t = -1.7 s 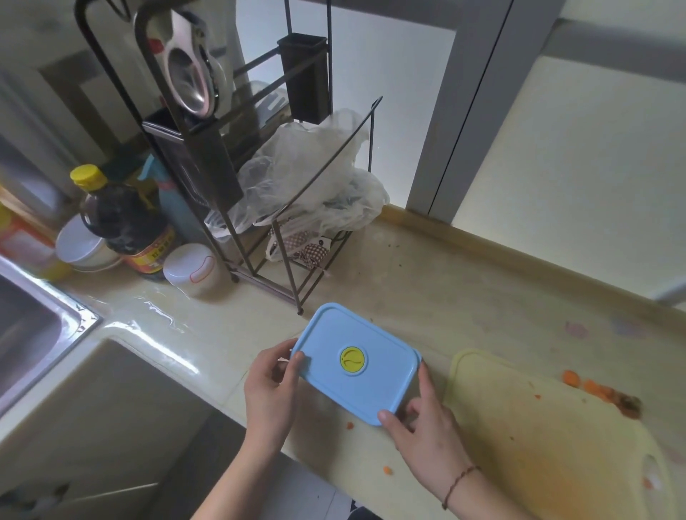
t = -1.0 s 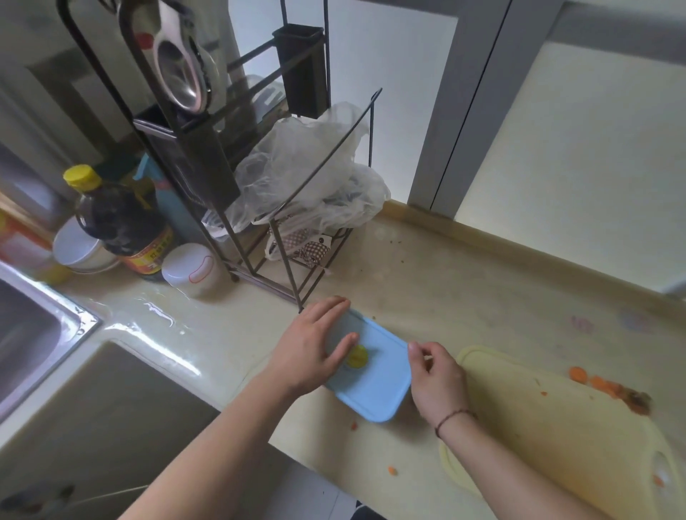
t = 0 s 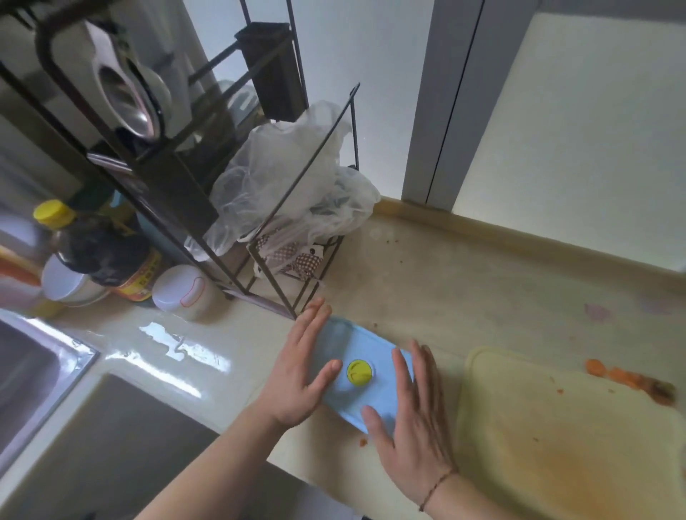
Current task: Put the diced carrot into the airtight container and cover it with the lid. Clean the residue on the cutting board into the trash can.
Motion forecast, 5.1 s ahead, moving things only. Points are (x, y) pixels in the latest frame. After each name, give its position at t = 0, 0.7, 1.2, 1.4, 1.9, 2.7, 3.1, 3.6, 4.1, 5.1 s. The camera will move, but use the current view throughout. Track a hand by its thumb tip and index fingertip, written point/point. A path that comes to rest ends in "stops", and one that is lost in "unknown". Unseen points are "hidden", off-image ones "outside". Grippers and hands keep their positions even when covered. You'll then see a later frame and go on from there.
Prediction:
blue container lid: (360, 373) (358, 374) (435, 262) (438, 262) (429, 256) stops
clear food container with diced carrot: hidden (355, 394) (429, 287) stops
yellow cutting board: (571, 448) (571, 448) (571, 448) (571, 448) (571, 448) (571, 448) (571, 448) (571, 448) (571, 448) (594, 473)
left hand: (341, 353)/(327, 308) (323, 387)/(331, 370) (403, 291)/(385, 246) (405, 286)/(390, 247) (355, 448)/(362, 438) outside/(407, 509) (381, 511)/(396, 501) (532, 420)/(536, 418) (612, 461)/(587, 450) (483, 410)/(471, 396)
right hand: (364, 400)/(394, 348) (388, 410)/(432, 361) (469, 287)/(488, 258) (469, 283)/(483, 264) (405, 407)/(406, 393) (462, 486)/(444, 484) (617, 483)/(603, 487) outside/(673, 478) (638, 469)/(615, 453) outside

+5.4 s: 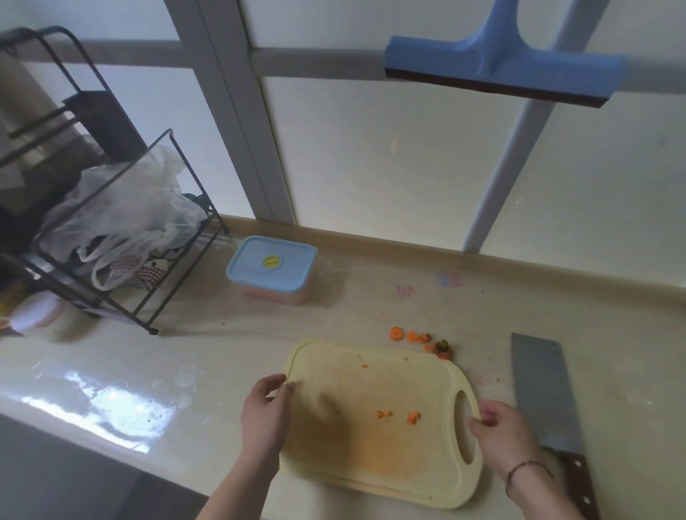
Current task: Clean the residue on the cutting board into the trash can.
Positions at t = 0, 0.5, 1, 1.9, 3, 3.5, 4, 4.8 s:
yellow cutting board: (378, 420) (382, 417) (359, 425) outside outside outside outside outside
left hand: (288, 382)/(286, 374) (283, 382)/(287, 376) (250, 397)/(254, 389) outside outside outside outside outside
right hand: (464, 420)/(469, 420) (470, 409)/(472, 396) (452, 401)/(441, 392) outside outside outside outside outside

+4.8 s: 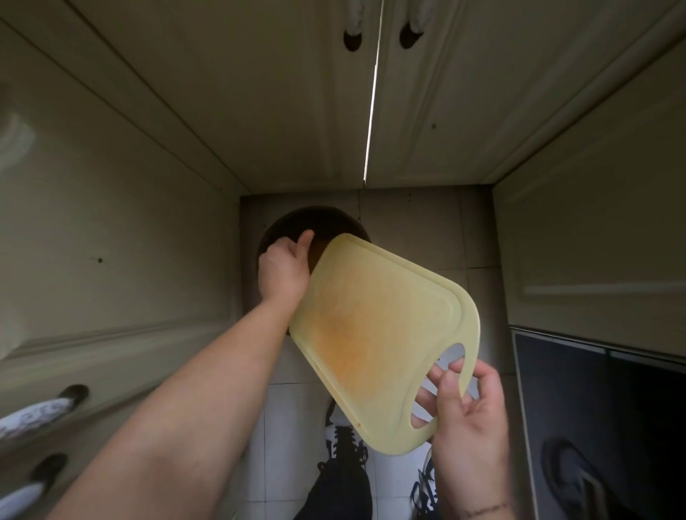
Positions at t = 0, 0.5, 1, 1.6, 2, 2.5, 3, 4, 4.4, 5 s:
yellow cutting board: (381, 338) (378, 335) (667, 391) hidden hidden hidden hidden hidden hidden hidden
trash can with black liner: (311, 247) (311, 247) (311, 247) (311, 247) (311, 247) (311, 247) (311, 247) (333, 291) (428, 455) outside
left hand: (307, 231)/(304, 260) (311, 254)/(296, 252) (304, 157)/(328, 157) unknown

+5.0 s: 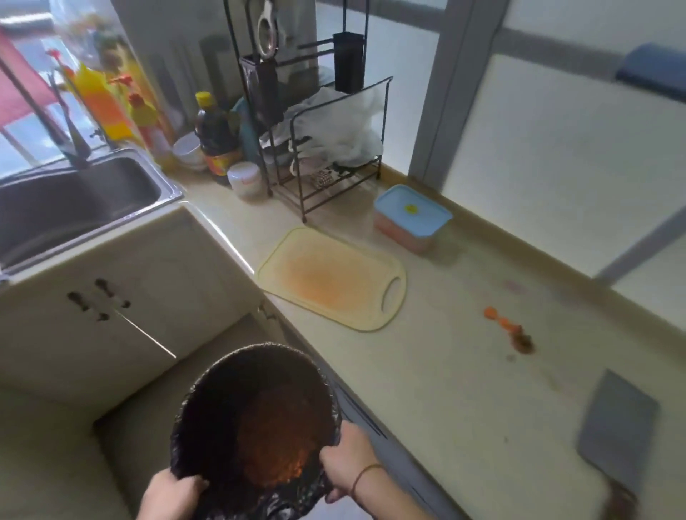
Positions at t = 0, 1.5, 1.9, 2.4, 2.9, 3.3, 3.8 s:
trash can with black liner: (257, 431) (352, 513) outside outside outside outside outside
bunch of carrot end scraps: (510, 328) hidden (503, 390) (490, 438) outside hidden hidden
left hand: (205, 489)/(196, 484) outside outside outside outside outside outside
right hand: (329, 453)/(310, 447) (485, 330)/(483, 306) (494, 394)/(483, 377) (482, 440)/(469, 422) outside/(403, 513) (488, 396)/(501, 369) (539, 407)/(552, 383)

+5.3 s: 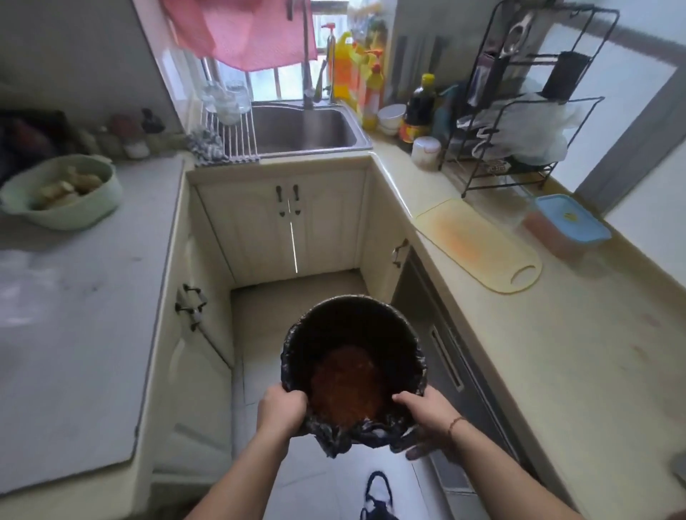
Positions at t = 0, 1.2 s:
trash can with black liner: (354, 370) (274, 289)
left hand: (296, 404)/(300, 398) (270, 310)/(252, 308)
right hand: (393, 398)/(398, 396) (295, 304)/(294, 298)

